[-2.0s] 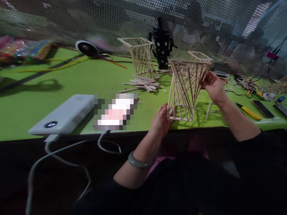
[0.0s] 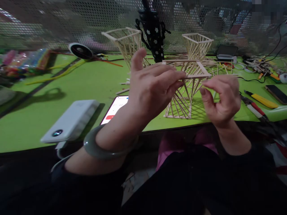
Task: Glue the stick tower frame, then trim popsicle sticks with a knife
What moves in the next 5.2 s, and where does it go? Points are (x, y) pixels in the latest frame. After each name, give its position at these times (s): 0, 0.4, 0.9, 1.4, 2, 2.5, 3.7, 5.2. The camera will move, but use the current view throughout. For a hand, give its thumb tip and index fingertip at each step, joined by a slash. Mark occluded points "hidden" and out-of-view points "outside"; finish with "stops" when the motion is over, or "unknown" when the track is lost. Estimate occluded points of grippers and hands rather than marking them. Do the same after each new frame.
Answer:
left hand: (182, 82)/(182, 78) (185, 78)/(180, 79) (187, 78)/(177, 80) (182, 75)/(174, 78) (189, 75)/(179, 77) (185, 70)/(179, 78) unknown
right hand: (197, 91)/(190, 85) (189, 81)/(180, 77) (188, 81)/(179, 76) (189, 79)/(180, 78) (187, 81)/(178, 76) (187, 78)/(179, 76) (220, 83)/(224, 69) (202, 75)/(202, 79)

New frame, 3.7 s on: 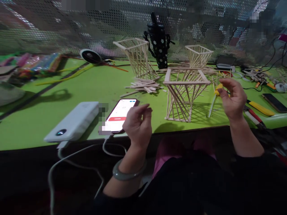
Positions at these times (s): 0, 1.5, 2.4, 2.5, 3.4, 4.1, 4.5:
twisted wooden stick tower: (183, 94) (185, 96) (186, 96) stops
right hand: (218, 90)/(222, 78) (203, 83)/(202, 86) (259, 107)/(257, 112) (249, 113)/(249, 111) (197, 92)/(198, 87) (212, 88)/(209, 92) (236, 106)/(236, 111)

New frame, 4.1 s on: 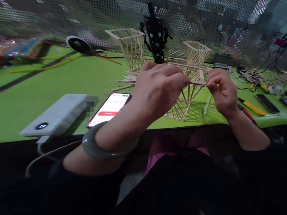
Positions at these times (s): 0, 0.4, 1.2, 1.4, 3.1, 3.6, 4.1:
twisted wooden stick tower: (185, 94) (184, 93) (179, 91) (179, 91) (175, 93) (175, 92) (172, 92)
left hand: (187, 80)/(186, 84) (187, 81)/(185, 82) (143, 77)/(152, 68) (145, 78)/(149, 65) unknown
right hand: (208, 85)/(205, 89) (231, 105)/(231, 110) (195, 97)/(195, 93) (211, 92)/(207, 94) (178, 84)/(176, 89) (178, 83)/(175, 89) (187, 80)/(182, 82)

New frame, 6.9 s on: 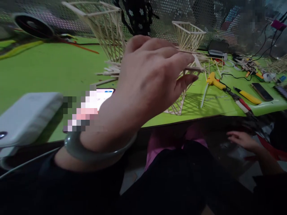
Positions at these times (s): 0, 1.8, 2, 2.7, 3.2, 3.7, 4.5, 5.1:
twisted wooden stick tower: (183, 88) (178, 65) (176, 60) (169, 69) (168, 72) (167, 70) (168, 70) (166, 68)
left hand: (197, 80)/(187, 66) (145, 85)/(151, 84) (152, 89)/(159, 91) (156, 101)/(156, 103) (159, 107)/(161, 106) (162, 113)/(163, 114) (167, 101)/(165, 100) (166, 103)/(166, 105)

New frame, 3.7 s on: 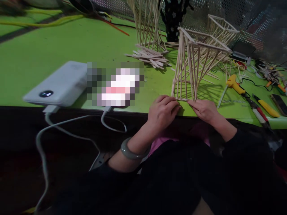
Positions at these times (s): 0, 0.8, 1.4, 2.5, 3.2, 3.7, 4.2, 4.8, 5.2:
left hand: (180, 105)/(179, 106) (186, 95)/(183, 93) (184, 97)/(183, 98) (185, 99)/(183, 100) (184, 98)/(182, 99) (185, 97)/(181, 100) (184, 98)/(182, 100) (182, 99)/(179, 102) (180, 99)/(179, 101)

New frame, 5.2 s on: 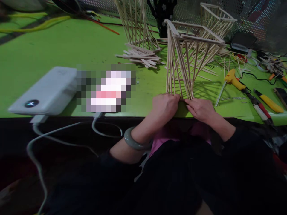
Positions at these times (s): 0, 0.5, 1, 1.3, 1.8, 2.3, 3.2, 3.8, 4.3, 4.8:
left hand: (175, 99)/(175, 101) (174, 100)/(174, 102) (176, 99)/(176, 100) (176, 99)/(175, 101) (171, 105)/(170, 106) (178, 105)/(179, 102) (177, 105)/(178, 102) (177, 105)/(177, 102) (175, 105)/(178, 103) (177, 105)/(180, 102)

